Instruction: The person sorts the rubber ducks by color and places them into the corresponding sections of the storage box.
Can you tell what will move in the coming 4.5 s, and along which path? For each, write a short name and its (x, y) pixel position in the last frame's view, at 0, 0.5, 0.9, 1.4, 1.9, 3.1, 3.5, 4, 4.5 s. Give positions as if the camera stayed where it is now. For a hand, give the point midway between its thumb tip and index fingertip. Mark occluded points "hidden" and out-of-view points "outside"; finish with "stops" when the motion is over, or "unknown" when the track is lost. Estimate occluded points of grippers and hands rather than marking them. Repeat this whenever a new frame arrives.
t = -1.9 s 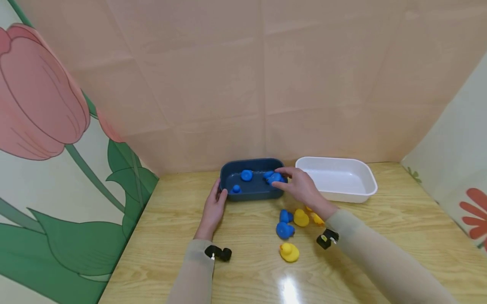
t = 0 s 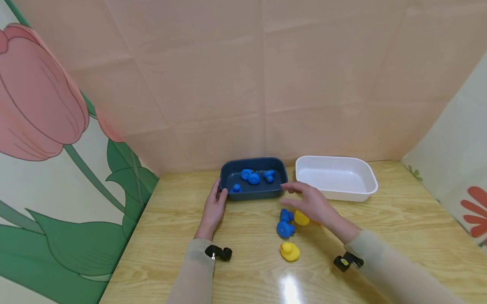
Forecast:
blue rubber duck: (286, 215) (286, 215) (286, 215) (286, 215) (286, 215) (286, 203) (285, 197) (282, 190) (279, 183)
right hand: (291, 194) (294, 203) (296, 207) (294, 211) (293, 212) (292, 203) (293, 196) (290, 189) (286, 183)

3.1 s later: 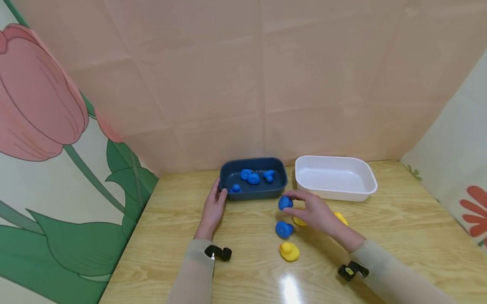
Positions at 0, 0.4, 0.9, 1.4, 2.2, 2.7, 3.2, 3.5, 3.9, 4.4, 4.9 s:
blue rubber duck: (285, 203) (285, 197) (282, 190) (278, 183) (273, 178) (272, 179) (259, 187) stops
right hand: (292, 203) (292, 196) (289, 189) (286, 183) (281, 177) (281, 177) (283, 178) (284, 179) (285, 186) (288, 197) (291, 208)

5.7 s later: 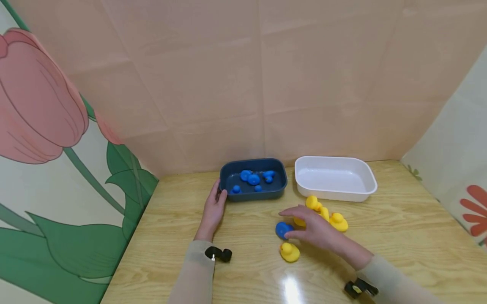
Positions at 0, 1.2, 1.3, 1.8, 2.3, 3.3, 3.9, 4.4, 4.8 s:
blue rubber duck: (284, 231) (284, 230) (284, 230) (284, 231) (283, 232) (282, 216) (280, 194) (279, 183) (276, 180)
right hand: (291, 225) (290, 230) (290, 230) (290, 232) (290, 232) (290, 216) (288, 194) (286, 182) (284, 179)

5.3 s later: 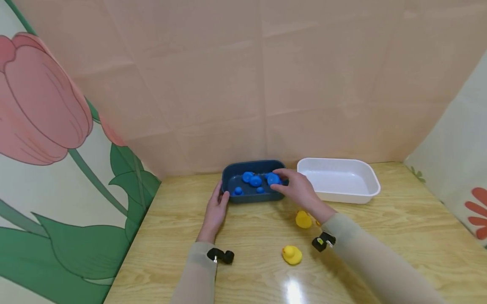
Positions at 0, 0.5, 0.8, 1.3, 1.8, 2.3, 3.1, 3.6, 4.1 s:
right hand: (281, 179) (281, 179) (282, 179) (286, 180) (296, 181) (310, 181) (341, 179) (363, 176) (380, 176)

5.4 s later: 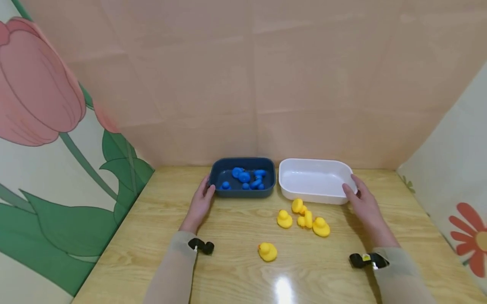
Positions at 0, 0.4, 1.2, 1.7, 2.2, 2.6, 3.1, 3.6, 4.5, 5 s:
left hand: (220, 180) (219, 179) (216, 179) (217, 179) (242, 194) (262, 218) (276, 245) (277, 251) stops

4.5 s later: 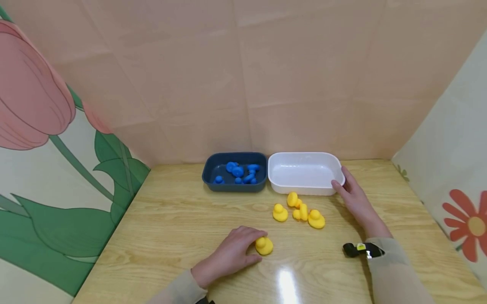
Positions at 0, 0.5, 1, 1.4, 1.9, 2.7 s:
yellow rubber duck: (264, 246) (264, 246) (267, 232) (269, 211) (272, 188) (278, 173)
left hand: (274, 247) (274, 247) (278, 233) (279, 210) (283, 187) (289, 171)

